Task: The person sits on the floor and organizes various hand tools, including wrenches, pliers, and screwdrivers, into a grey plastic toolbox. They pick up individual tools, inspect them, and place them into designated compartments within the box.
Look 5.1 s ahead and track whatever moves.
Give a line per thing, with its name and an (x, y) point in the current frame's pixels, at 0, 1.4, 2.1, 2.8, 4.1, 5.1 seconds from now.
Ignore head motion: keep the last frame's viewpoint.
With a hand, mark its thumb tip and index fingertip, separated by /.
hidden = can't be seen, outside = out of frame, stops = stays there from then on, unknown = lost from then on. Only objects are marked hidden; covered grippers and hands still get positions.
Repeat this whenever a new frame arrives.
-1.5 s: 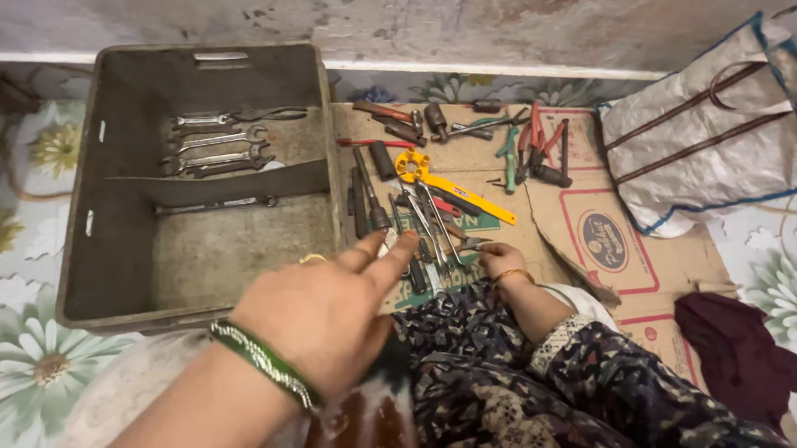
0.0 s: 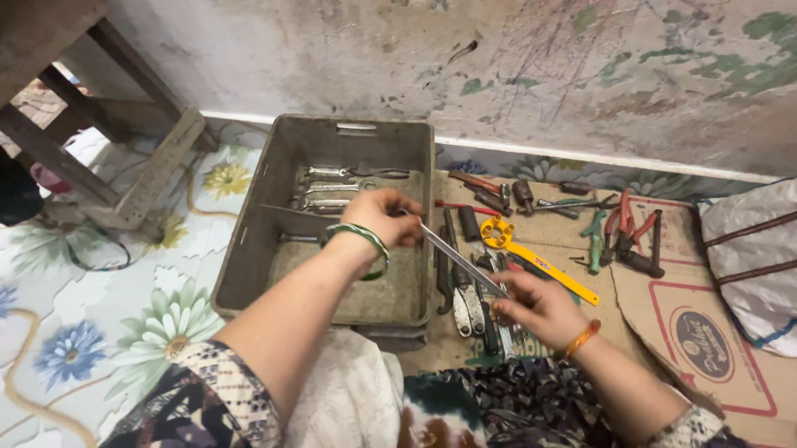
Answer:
silver offset ring spanner: (461, 259) (493, 232) (485, 236) (371, 207) hidden (318, 235)
left hand: (417, 221)/(419, 212) (416, 204)/(417, 224) (404, 210)/(406, 217) (315, 169)/(318, 160) (225, 155)/(189, 155) (296, 146)/(247, 134)
right hand: (500, 305)/(493, 282) (574, 253)/(566, 235) (565, 259)/(560, 243) (441, 236)/(432, 214) (334, 267)/(332, 256) (328, 316)/(300, 305)

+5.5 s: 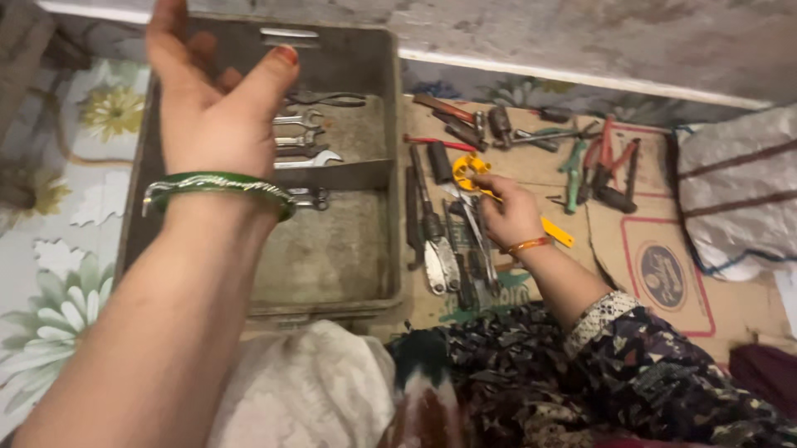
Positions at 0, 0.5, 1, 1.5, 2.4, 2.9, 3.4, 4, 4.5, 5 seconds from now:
long dark grey ring spanner: (474, 231) (474, 231) (482, 223) (515, 176) (499, 212) (508, 233) (508, 244) (509, 246) (512, 240) (510, 237)
shiny chrome ring spanner: (486, 245) (486, 245) (491, 228) (502, 180) (483, 251) (495, 259) (495, 261) (491, 253) (496, 249) (493, 246)
left hand: (288, 70)/(178, 1) (408, 167)/(350, 55) (393, 170)/(349, 68) (416, 198)/(407, 116) (447, 158)/(448, 167) (462, 168)/(454, 163) (462, 167)/(456, 159) (463, 165)/(455, 156) stops
right hand: (486, 200)/(480, 182) (493, 273)/(500, 265) (488, 267)/(495, 255) (498, 232)/(495, 238) (505, 270)/(484, 255) (505, 279)/(482, 265) (500, 284)/(481, 274) stops

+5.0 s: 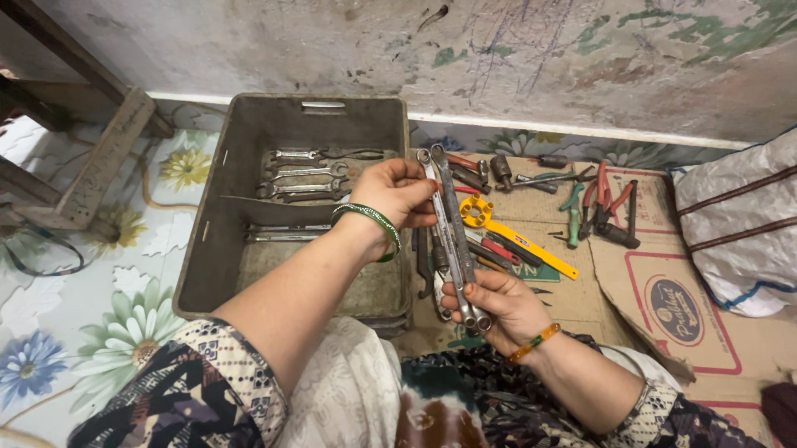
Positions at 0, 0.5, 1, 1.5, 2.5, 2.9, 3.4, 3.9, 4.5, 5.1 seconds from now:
long dark grey ring spanner: (458, 231) (457, 233) (451, 248) (445, 213) (498, 201) (512, 197) (505, 197) (505, 196) (499, 194) (477, 218)
shiny chrome ring spanner: (446, 239) (446, 240) (442, 255) (439, 222) (489, 213) (505, 208) (499, 211) (499, 211) (496, 209) (474, 230)
left hand: (434, 182)/(432, 178) (436, 185)/(432, 180) (423, 173)/(424, 178) (388, 160)/(393, 164) (410, 194)/(412, 201) (423, 196)/(427, 191) (420, 194)/(420, 191) (416, 191)/(418, 190) (412, 190)/(413, 192) (414, 196)/(410, 182)
right hand: (472, 286)/(456, 279) (468, 288)/(455, 283) (469, 301)/(454, 295) (508, 264)/(491, 250) (580, 212)/(584, 195) (593, 208)/(594, 191) (592, 216)/(589, 197) (592, 217)/(590, 197) (607, 216)/(589, 194) (547, 243)/(543, 241)

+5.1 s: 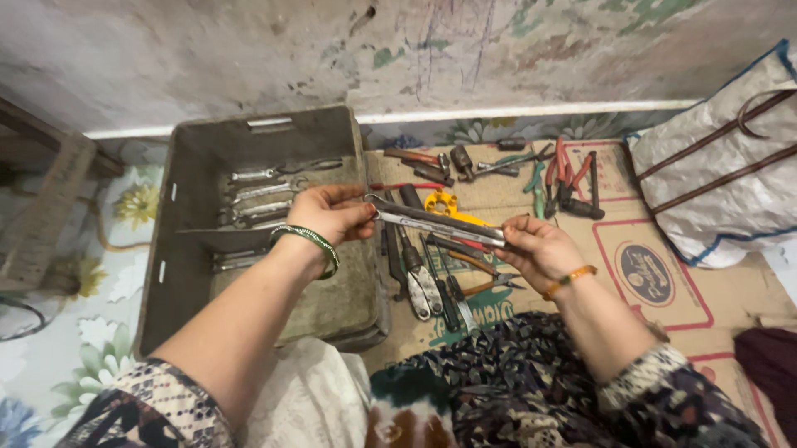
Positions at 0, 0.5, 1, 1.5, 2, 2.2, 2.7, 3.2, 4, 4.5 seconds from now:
long dark grey ring spanner: (438, 218) (421, 223) (427, 194) (373, 221) (306, 209) (323, 213) (350, 246) (283, 238) (255, 320) (247, 323)
shiny chrome ring spanner: (438, 230) (493, 247) (456, 219) (483, 218) (474, 271) (472, 273) (464, 282) (453, 296) hidden hidden
left hand: (369, 206)/(364, 192) (363, 199)/(364, 200) (431, 265)/(430, 263) (371, 198)/(375, 208) (320, 201)/(323, 210) (339, 210)/(341, 216) (291, 219)/(289, 203) (202, 240)/(190, 221) (219, 321)/(226, 318) (209, 346)/(211, 335)
right hand: (513, 231)/(509, 229) (477, 277)/(469, 264) (444, 238)/(431, 251) (469, 253)/(462, 261) (476, 298)/(486, 268) (416, 259)/(411, 238) (432, 272)/(418, 258) (354, 242)/(348, 225) (315, 289)/(315, 274) (317, 270)/(316, 258)

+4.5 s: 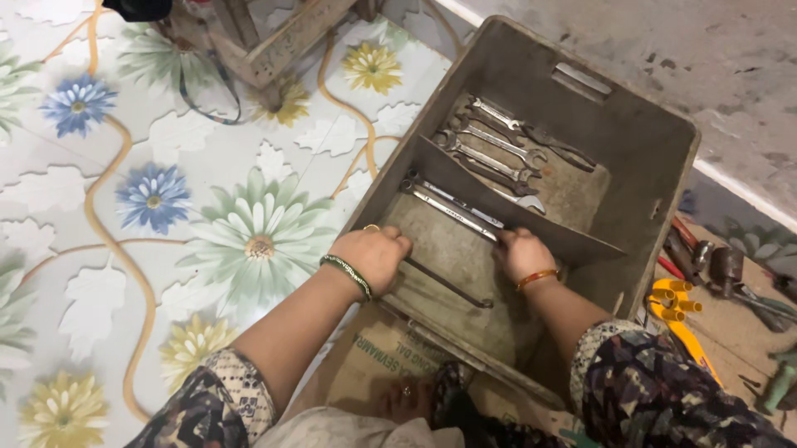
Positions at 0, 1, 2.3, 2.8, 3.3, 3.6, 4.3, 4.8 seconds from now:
long dark grey ring spanner: (436, 276) (434, 256) (440, 229) (437, 225) (441, 220) (442, 220) (455, 218) (455, 218)
left hand: (390, 268)/(395, 257) (389, 249)/(396, 238) (403, 246)/(401, 190) (401, 245)/(404, 196) (400, 248)/(406, 202) stops
right hand: (496, 251)/(501, 238) (482, 281)/(473, 263) (470, 259)/(470, 247) (469, 248)/(473, 242) (471, 246)/(476, 240) (470, 246)/(474, 239) (441, 276)/(451, 236) (441, 268)/(448, 230)

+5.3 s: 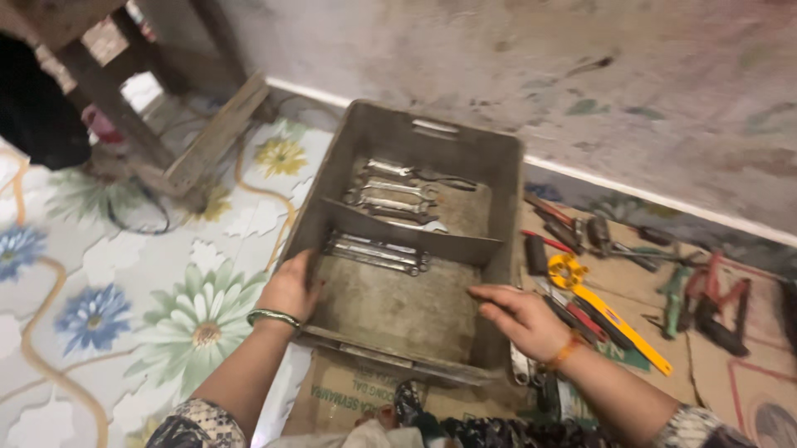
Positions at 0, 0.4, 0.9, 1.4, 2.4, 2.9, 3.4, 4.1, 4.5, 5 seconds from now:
shiny chrome ring spanner: hidden (575, 371) (575, 371) (590, 361) (642, 390) (709, 403) (761, 403) (693, 366) (677, 358) (620, 344)
left hand: (319, 283)/(310, 250) (405, 288)/(408, 242) outside/(617, 412) (538, 387)/(535, 329) (557, 317)/(557, 309) (569, 311)/(566, 314) (604, 317)/(605, 318) (554, 319)/(560, 303) (538, 308)/(546, 290) (515, 281)/(521, 278)
right hand: (485, 310)/(475, 292) (635, 367)/(623, 358) (578, 397)/(585, 387) (583, 384)/(584, 381) (672, 415)/(651, 401) (754, 417)/(752, 389) outside (764, 394)/(766, 370) (747, 384)/(745, 361) (685, 374)/(676, 351)

